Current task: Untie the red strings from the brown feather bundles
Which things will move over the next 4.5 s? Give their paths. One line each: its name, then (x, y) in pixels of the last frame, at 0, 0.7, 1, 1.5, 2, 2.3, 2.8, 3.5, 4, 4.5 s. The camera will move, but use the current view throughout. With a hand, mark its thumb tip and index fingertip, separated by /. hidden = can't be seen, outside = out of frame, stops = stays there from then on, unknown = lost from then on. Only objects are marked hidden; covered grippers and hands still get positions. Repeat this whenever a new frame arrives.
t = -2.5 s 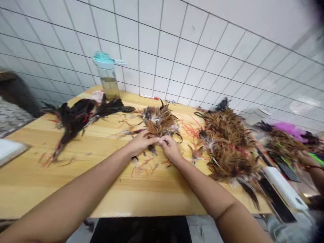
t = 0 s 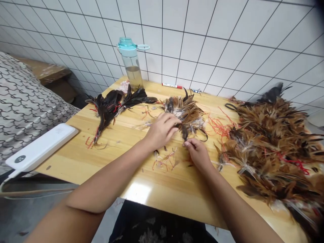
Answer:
small tuft of dark and brown feathers: (184, 132) (190, 129) (189, 130) (189, 130) (188, 131) (188, 131) (190, 131) (188, 131) (188, 131) (186, 134)
small black feather: (156, 152) (156, 152) (155, 150) (179, 128) (181, 134) hidden hidden hidden hidden hidden
left hand: (177, 128)/(180, 123) (163, 145)/(164, 145) (155, 150)/(154, 149) (183, 131)/(180, 129) (183, 134)/(182, 134) (180, 132)/(181, 129) (148, 122)/(151, 122) (149, 116)/(149, 117) (183, 135)/(178, 133) (181, 139)/(181, 138)

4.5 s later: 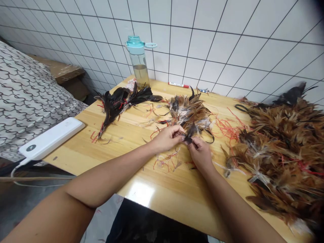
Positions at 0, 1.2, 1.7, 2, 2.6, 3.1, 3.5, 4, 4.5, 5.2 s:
left hand: (185, 139)/(185, 138) (147, 121)/(147, 122) (187, 135)/(183, 133) (187, 137)/(185, 135) (187, 139)/(186, 138) (156, 116)/(157, 115) (140, 122)/(142, 123) (149, 115)/(151, 115) (146, 120)/(148, 120) (184, 131)/(177, 132)

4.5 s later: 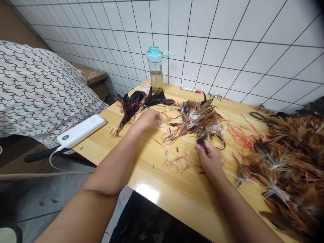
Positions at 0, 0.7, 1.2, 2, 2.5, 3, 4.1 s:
left hand: (158, 122)/(160, 121) (195, 134)/(188, 135) (200, 143)/(194, 142) (200, 148)/(193, 143) (200, 146)/(195, 142) (206, 135)/(210, 134) (200, 138)/(202, 137)

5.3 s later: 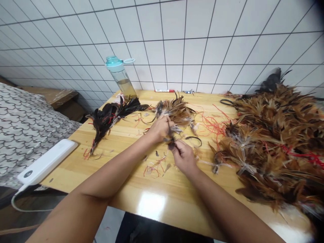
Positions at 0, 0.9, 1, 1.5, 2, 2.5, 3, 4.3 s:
small tuft of dark and brown feathers: (171, 140) (187, 129) (187, 129) (186, 130) (180, 134) (183, 132) stops
left hand: (171, 130)/(174, 128) (170, 128)/(172, 130) (168, 128)/(171, 129) (170, 133)/(171, 136) (173, 138)/(172, 139) (165, 126)/(168, 122) (175, 135)/(169, 139) (174, 134)/(173, 138)
right hand: (172, 146)/(170, 151) (182, 135)/(181, 138) (183, 135)/(181, 138) (182, 136)/(181, 139) (177, 140)/(180, 147) (178, 138)/(179, 141) (177, 138)/(177, 139) (178, 139)/(179, 143)

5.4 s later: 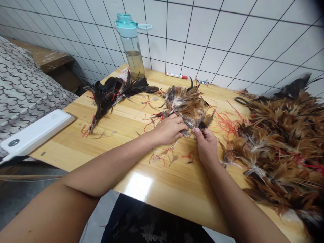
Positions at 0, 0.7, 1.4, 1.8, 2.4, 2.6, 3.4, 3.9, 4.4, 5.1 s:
small tuft of dark and brown feathers: (202, 123) (202, 124) (194, 126) (195, 128) (204, 122) (204, 122) (204, 123) (197, 126) (195, 127) (189, 123)
left hand: (182, 133)/(187, 131) (183, 129)/(183, 131) (185, 130)/(185, 133) (187, 132)/(184, 134) (186, 128)/(187, 130) (186, 126)/(189, 121) (180, 121)/(182, 123) (188, 127)/(187, 127) (191, 130)/(189, 128) (192, 130)/(191, 127)
right hand: (195, 129)/(193, 131) (195, 128)/(194, 135) (189, 132)/(191, 140) (185, 136)/(188, 143) (194, 128)/(195, 133) (195, 127)/(194, 132) (195, 127)/(195, 133) (190, 132)/(192, 139) (190, 133)/(190, 138) (187, 134)/(186, 139)

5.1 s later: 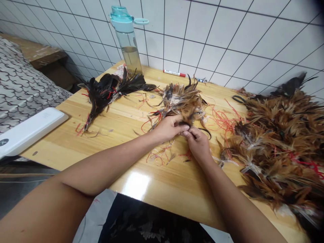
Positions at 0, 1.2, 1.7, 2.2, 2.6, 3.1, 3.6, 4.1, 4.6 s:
small tuft of dark and brown feathers: (186, 121) (181, 118) (183, 119) (185, 123) (186, 125) (187, 125) (207, 118) stops
left hand: (190, 128)/(189, 125) (188, 120)/(181, 124) (190, 122)/(183, 127) (188, 130)/(188, 126) (190, 133)/(188, 130) (191, 132)/(187, 130) (182, 122)/(185, 120) (183, 122)/(186, 121) (183, 127)/(188, 124)
right hand: (185, 132)/(183, 137) (182, 132)/(183, 133) (184, 131)/(183, 135) (184, 131)/(186, 136) (184, 131)/(184, 139) (186, 132)/(184, 138) (200, 122)/(198, 130) (206, 121)/(200, 129) (204, 122)/(199, 129)

